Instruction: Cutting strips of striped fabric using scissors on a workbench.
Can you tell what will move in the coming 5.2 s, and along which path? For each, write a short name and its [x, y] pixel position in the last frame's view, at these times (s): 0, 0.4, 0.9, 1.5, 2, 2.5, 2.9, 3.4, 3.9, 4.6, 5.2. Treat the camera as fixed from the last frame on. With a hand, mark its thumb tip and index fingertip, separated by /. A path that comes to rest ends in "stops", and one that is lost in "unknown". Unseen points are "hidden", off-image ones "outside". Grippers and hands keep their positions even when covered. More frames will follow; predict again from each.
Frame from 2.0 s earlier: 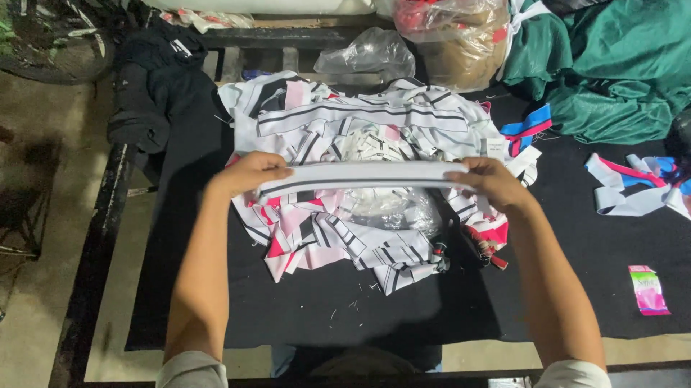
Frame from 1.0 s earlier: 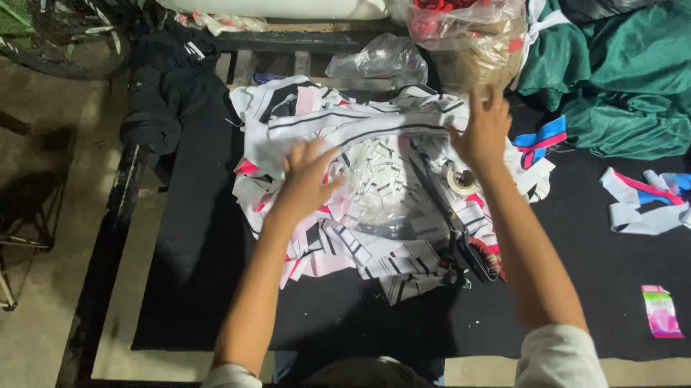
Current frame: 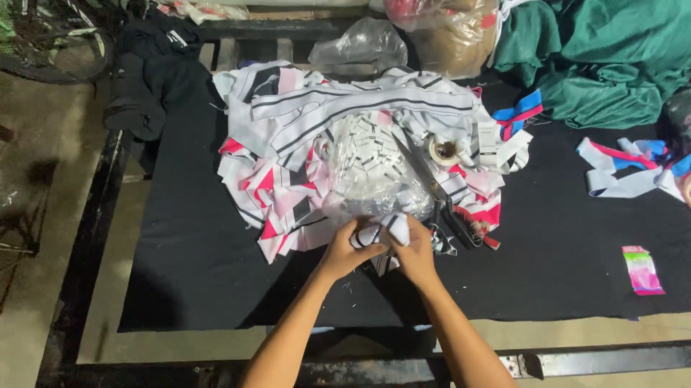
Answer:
wide white fabric piece with black stripes: [378, 235] [376, 232] [360, 234] [421, 218] [419, 230] [401, 147] [359, 159] [361, 157] [366, 173] [392, 41] [367, 160]
left hand: [387, 247]/[378, 220] [362, 223]/[353, 211] [353, 216]/[349, 202] [370, 264]/[367, 252] [325, 249]/[340, 212] [316, 190]/[301, 159] [349, 212]/[325, 186] [349, 227]/[340, 230] [352, 218]/[349, 228] [379, 56]/[383, 34] [359, 207]/[356, 210]
right hand: [382, 228]/[386, 229] [404, 212]/[401, 224] [407, 209]/[384, 221] [498, 197]/[469, 183] [533, 199]/[510, 175] [515, 10]/[502, 10] [400, 156]/[412, 147] [390, 222]/[399, 216] [403, 228]/[404, 219] [439, 68]/[444, 12] [409, 213]/[404, 190]

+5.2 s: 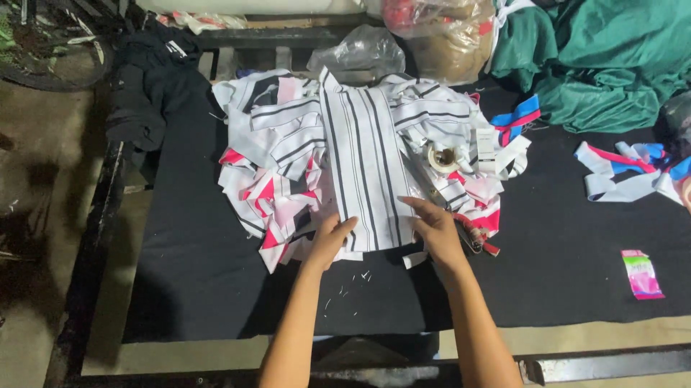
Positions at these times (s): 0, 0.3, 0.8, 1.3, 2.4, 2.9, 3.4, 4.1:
wide white fabric piece with black stripes: [366, 166] [371, 178] [374, 195] [381, 78] [349, 161] [348, 154] [349, 159] [344, 156]
large scissors with cloth-wrapped handles: [437, 197] [437, 197] [437, 197] [437, 197] [437, 197] [437, 197] [441, 205] [443, 214]
left hand: [359, 213]/[356, 215] [377, 251]/[383, 241] [376, 282]/[384, 276] [379, 45]/[374, 67] [370, 213]/[363, 216] [359, 207]/[364, 203] [366, 221]/[367, 214] [365, 214]/[363, 219]
right hand: [409, 219]/[403, 196] [421, 238]/[404, 234] [410, 254]/[400, 258] [439, 62]/[431, 43] [408, 214]/[414, 199] [447, 213]/[454, 206] [452, 228]/[458, 221] [445, 248]/[455, 232]

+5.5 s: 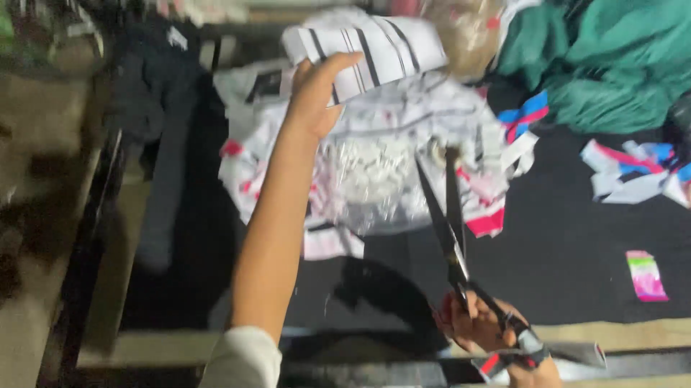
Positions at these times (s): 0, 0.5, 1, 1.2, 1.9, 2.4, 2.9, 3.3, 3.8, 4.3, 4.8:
wide white fabric piece with black stripes: [367, 52] [345, 133] [345, 130] [346, 131] [346, 133] [350, 130] [348, 131] stops
large scissors with cloth-wrapped handles: [457, 264] [405, 279] [391, 293] [390, 287] [386, 274] [379, 251] stops
left hand: [358, 63]/[340, 59] [352, 182]/[343, 180] [344, 182]/[338, 180] [338, 179]/[336, 176] [340, 186]/[342, 183] [346, 191]/[351, 190] [343, 192]/[351, 184] stops
right hand: [481, 324]/[460, 317] [439, 340]/[446, 350] [411, 352]/[394, 325] [401, 328]/[387, 322] [394, 322]/[381, 315] [389, 303]/[377, 296] [387, 296]/[376, 291] [384, 296]/[373, 289] [392, 307]/[373, 290] [388, 305]/[374, 291] [378, 306]/[375, 293]

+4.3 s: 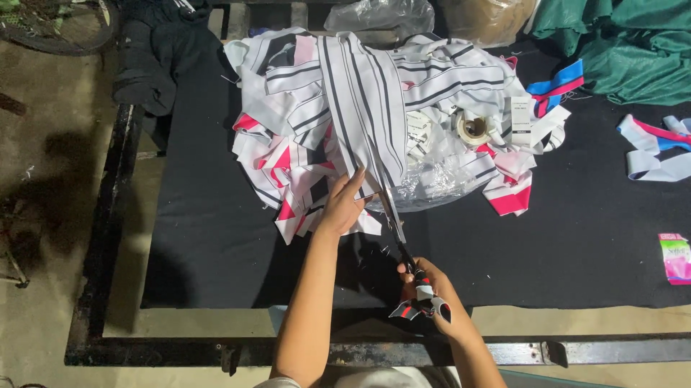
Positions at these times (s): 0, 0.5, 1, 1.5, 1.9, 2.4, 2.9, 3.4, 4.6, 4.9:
wide white fabric piece with black stripes: [364, 110] [364, 110] [363, 110] [362, 111] [362, 111] [362, 112] [362, 111] [364, 110] [385, 160] [398, 199]
large scissors with cloth-wrapped handles: [398, 230] [398, 232] [397, 232] [397, 232] [395, 233] [397, 234] [397, 233] [462, 283] [519, 212] [519, 212]
left hand: [361, 173]/[370, 165] [360, 174]/[367, 166] [359, 173]/[371, 167] [359, 173]/[371, 166] [360, 173]/[369, 167] [360, 174]/[371, 169] [361, 173]/[371, 165] [356, 168]/[367, 156] [402, 239]/[397, 256] [382, 261]/[394, 282]
right hand: [415, 289]/[399, 275] [403, 289]/[399, 276] [406, 286]/[399, 277] [405, 286]/[399, 280] [403, 283]/[398, 283] [407, 285]/[399, 282] [404, 289]/[398, 283] [484, 340]/[479, 304] [406, 209]/[394, 215] [413, 275]/[402, 248]

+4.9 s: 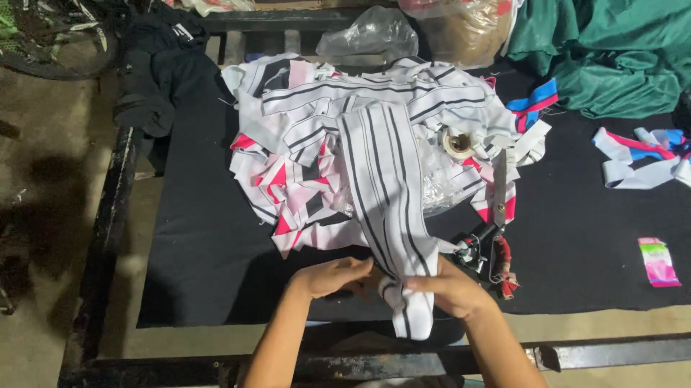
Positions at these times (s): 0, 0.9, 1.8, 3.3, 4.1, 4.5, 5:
wide white fabric piece with black stripes: [389, 210] [388, 185] [382, 152] [372, 35] [353, 139] stops
left hand: [375, 271]/[387, 291] [369, 146]/[365, 146] [371, 188]/[363, 188] [359, 47]/[342, 79] [348, 183]/[345, 185] [343, 179]/[346, 180] [357, 181]/[352, 184]
right hand: [405, 283]/[394, 258] [419, 146]/[425, 157] [412, 207]/[410, 207] [411, 56]/[393, 32] [414, 174]/[415, 165] [471, 226]/[485, 223] [469, 232]/[490, 226]

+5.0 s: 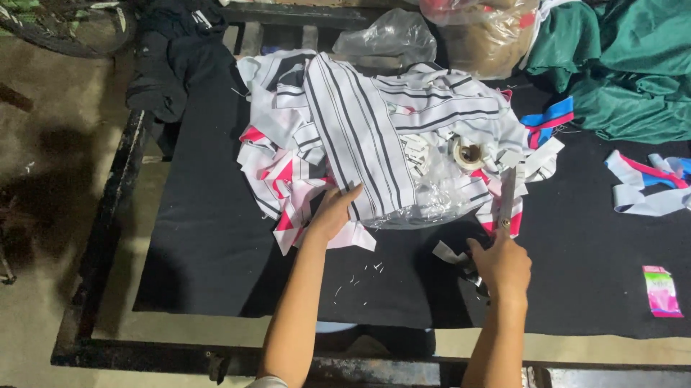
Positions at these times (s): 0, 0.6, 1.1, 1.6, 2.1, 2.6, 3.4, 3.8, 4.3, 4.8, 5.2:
large scissors with cloth-wrapped handles: [503, 228] [504, 226] [505, 226] [502, 234] [514, 238] [411, 263] [393, 255] [382, 234] [379, 222] stops
left hand: [364, 182]/[358, 183] [349, 176]/[352, 179] [352, 167]/[363, 170] [338, 171]/[347, 174] [351, 169]/[353, 170] [352, 175]/[348, 175] [352, 177]/[353, 174] [350, 180]/[353, 173] [356, 179]/[353, 184] [363, 181]/[350, 201] [361, 177]/[353, 199]
right hand: [474, 241]/[495, 236] [480, 260]/[505, 258] [473, 256]/[502, 258] [489, 263]/[492, 259] [480, 278]/[485, 263] [430, 323]/[405, 293] [404, 302]/[387, 290] [387, 280]/[378, 271] [379, 261]/[372, 259] [380, 265]/[376, 252] [376, 266]/[376, 251]

